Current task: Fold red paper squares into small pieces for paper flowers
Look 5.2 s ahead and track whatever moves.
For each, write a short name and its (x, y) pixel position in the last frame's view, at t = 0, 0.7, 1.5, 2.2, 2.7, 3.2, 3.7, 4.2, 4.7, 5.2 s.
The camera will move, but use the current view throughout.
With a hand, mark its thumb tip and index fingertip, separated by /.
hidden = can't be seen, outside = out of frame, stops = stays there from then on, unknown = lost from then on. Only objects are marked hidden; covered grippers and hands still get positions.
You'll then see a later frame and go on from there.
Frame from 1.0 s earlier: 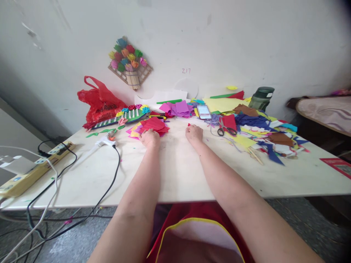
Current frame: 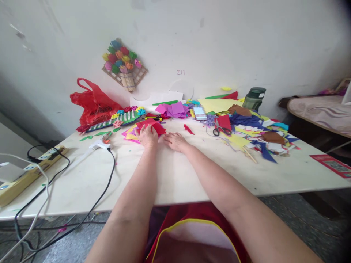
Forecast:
red paper square: (154, 128) (175, 130) (172, 134) (175, 132) (168, 131) (170, 136) (170, 137) (173, 137) (173, 138) (174, 140)
left hand: (153, 128)/(153, 125) (158, 124)/(162, 125) (165, 130)/(164, 124) (166, 136)/(168, 127) (161, 129)/(162, 129) (160, 131)/(160, 129) (161, 132)/(161, 130) (166, 131)/(164, 133) (163, 128)/(166, 130) (167, 133)/(166, 135)
right hand: (164, 141)/(162, 139) (179, 126)/(179, 126) (176, 134)/(175, 132) (181, 128)/(179, 124) (181, 132)/(177, 121) (182, 125)/(178, 124) (180, 132)/(176, 128) (179, 129)/(180, 130) (176, 134)/(177, 132) (176, 134)/(178, 134)

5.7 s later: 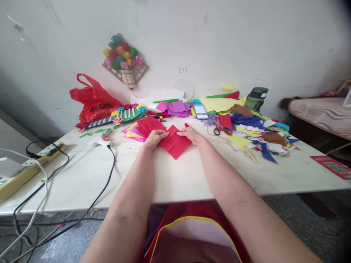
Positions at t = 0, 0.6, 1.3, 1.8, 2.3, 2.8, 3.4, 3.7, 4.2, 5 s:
left hand: (169, 134)/(168, 137) (169, 135)/(168, 136) (167, 134)/(168, 131) (166, 134)/(167, 131) (168, 134)/(168, 131) (169, 133)/(170, 129) (170, 133)/(171, 129) (173, 134)/(171, 136) (174, 136)/(170, 138) (170, 130)/(170, 131)
right hand: (176, 134)/(178, 134) (177, 136)/(177, 134) (178, 133)/(176, 130) (180, 133)/(176, 130) (177, 132)/(176, 131) (180, 123)/(176, 129) (175, 133)/(178, 135) (174, 135)/(177, 136) (174, 134)/(178, 136) (175, 132)/(175, 130)

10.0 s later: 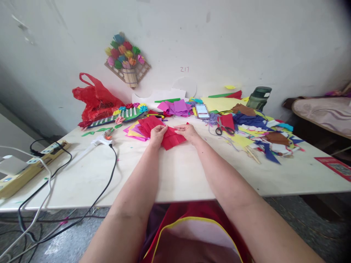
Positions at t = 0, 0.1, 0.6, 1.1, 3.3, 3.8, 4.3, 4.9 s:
red paper square: (172, 138) (173, 138) (175, 141) (175, 142) (175, 130) (175, 133) stops
left hand: (168, 126)/(166, 130) (169, 126)/(167, 130) (173, 129)/(170, 133) (173, 128)/(171, 133) (163, 121)/(166, 128) (170, 125)/(165, 133) stops
right hand: (174, 132)/(174, 128) (174, 131)/(175, 131) (175, 130)/(179, 134) (176, 132)/(180, 135) (173, 130)/(174, 126) (171, 136)/(172, 134) (174, 129)/(178, 134) (175, 129)/(174, 130)

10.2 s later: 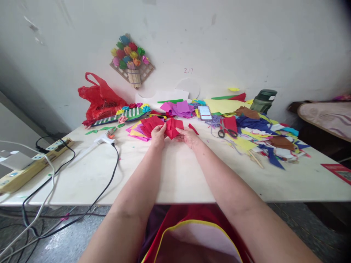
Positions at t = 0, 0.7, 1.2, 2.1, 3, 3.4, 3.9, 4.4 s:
red paper square: (174, 129) (173, 134) (175, 136) stops
left hand: (167, 124)/(165, 127) (169, 129)/(167, 132) (170, 132)/(168, 133) (170, 134)/(169, 131) (169, 134)/(169, 129) (169, 129)/(170, 128) (170, 125)/(173, 131) (171, 127)/(165, 135)

